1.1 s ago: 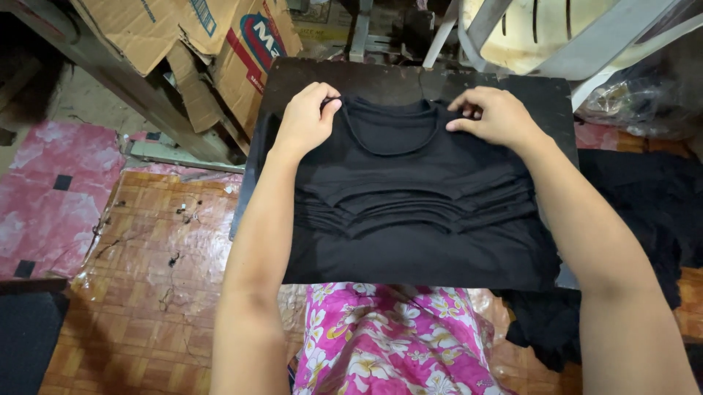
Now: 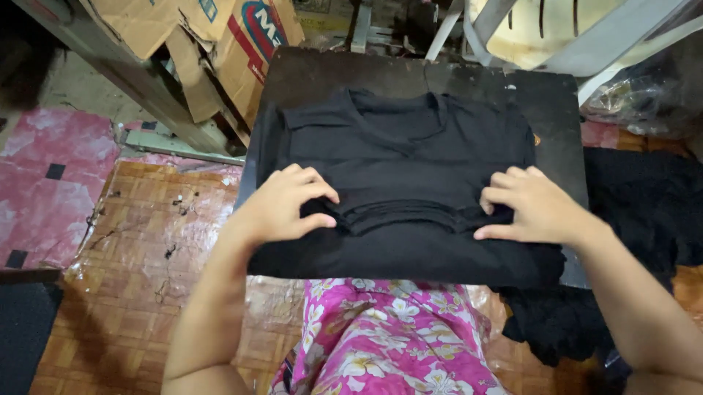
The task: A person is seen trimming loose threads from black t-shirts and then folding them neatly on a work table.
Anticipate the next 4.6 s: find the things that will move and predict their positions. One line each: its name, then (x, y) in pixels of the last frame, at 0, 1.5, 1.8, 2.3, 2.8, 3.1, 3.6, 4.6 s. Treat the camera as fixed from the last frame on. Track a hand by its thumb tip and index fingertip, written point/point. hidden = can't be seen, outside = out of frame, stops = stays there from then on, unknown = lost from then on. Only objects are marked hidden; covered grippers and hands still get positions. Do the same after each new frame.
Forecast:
black t-shirt: (402, 143) (408, 136) (411, 138) (403, 194) (403, 183) (403, 183) hidden hidden
black t-shirt: hidden hidden hidden (407, 147) (404, 141) (409, 133) (409, 134) (402, 185)
left hand: (335, 223)/(336, 204) (330, 81)/(314, 83) (331, 76)/(315, 79) (325, 230)/(310, 222) (349, 97)/(341, 83) (346, 81)/(338, 77) (335, 84)/(324, 90) (334, 95)/(327, 96)
right hand: (478, 239)/(494, 217) (494, 76)/(502, 85) (496, 71)/(505, 82) (477, 254)/(491, 227) (466, 98)/(470, 82) (470, 84)/(477, 75) (496, 87)/(498, 93) (436, 115)/(441, 101)

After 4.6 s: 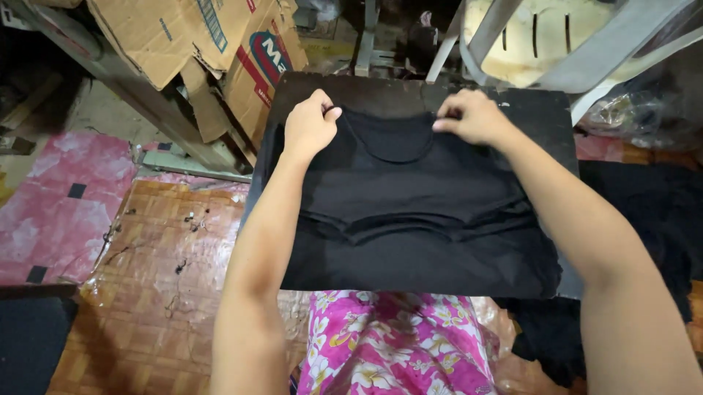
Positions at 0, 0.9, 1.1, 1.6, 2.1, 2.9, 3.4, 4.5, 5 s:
black t-shirt: (398, 158) (402, 149) (402, 145) (402, 204) (404, 187) hidden hidden hidden hidden
black t-shirt: hidden hidden hidden (407, 156) (407, 156) (413, 150) (407, 195) (399, 197) (399, 197)
left hand: (337, 111)/(330, 112) (327, 97)/(321, 107) (329, 100)/(325, 106) (330, 236)/(324, 220) (358, 103)/(355, 100) (337, 97)/(333, 98) (338, 221)/(332, 213) (347, 122)/(344, 121) (352, 119)/(346, 112)
right hand: (435, 128)/(439, 115) (476, 94)/(482, 103) (476, 98)/(484, 105) (478, 244)/(487, 228) (481, 85)/(507, 103) (483, 100)/(486, 111) (482, 243)/(486, 219) (455, 114)/(446, 113) (451, 123)/(456, 119)

